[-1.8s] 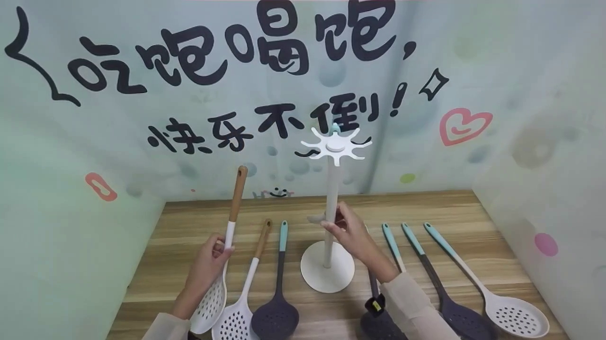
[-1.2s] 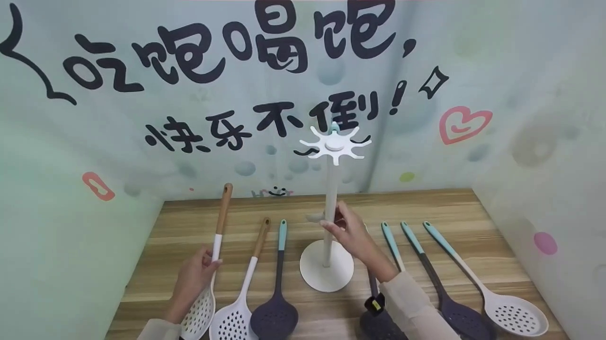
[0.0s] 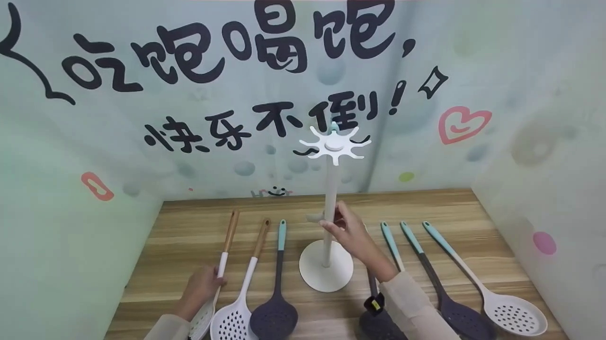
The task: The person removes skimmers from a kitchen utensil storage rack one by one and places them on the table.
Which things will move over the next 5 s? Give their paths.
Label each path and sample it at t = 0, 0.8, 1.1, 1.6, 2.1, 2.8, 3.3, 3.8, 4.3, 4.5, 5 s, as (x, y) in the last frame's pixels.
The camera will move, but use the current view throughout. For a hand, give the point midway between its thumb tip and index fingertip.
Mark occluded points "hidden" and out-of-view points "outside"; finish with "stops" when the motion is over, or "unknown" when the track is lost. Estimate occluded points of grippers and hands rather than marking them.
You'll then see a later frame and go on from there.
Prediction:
white skimmer with teal handle: (328, 191) (328, 191) (328, 191) (328, 191) (328, 191) (328, 191) (327, 191) (326, 191) (324, 189) (323, 188) (312, 186)
left hand: (222, 271) (221, 278) (220, 278) (225, 259) (277, 220) (324, 181) (329, 188) (327, 190) (325, 188) (324, 186) (314, 184)

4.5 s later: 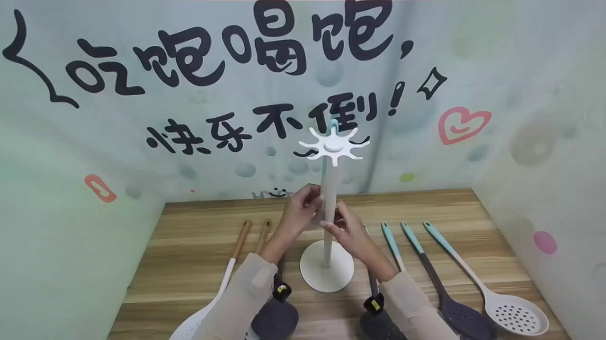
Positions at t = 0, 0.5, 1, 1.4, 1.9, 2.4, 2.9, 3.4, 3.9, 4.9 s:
white skimmer with teal handle: (323, 189) (312, 187) (296, 191) (283, 197) (257, 209) (236, 220) (218, 232) (202, 244) (190, 263) (196, 276)
left hand: (324, 187) (314, 185) (298, 189) (284, 194) (259, 204) (236, 214) (218, 223) (203, 235) (188, 258) (194, 273)

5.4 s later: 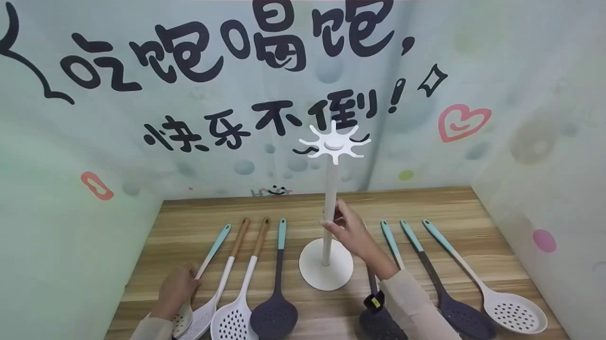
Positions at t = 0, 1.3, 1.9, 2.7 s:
left hand: (196, 274) (195, 270) (207, 248) (248, 228)

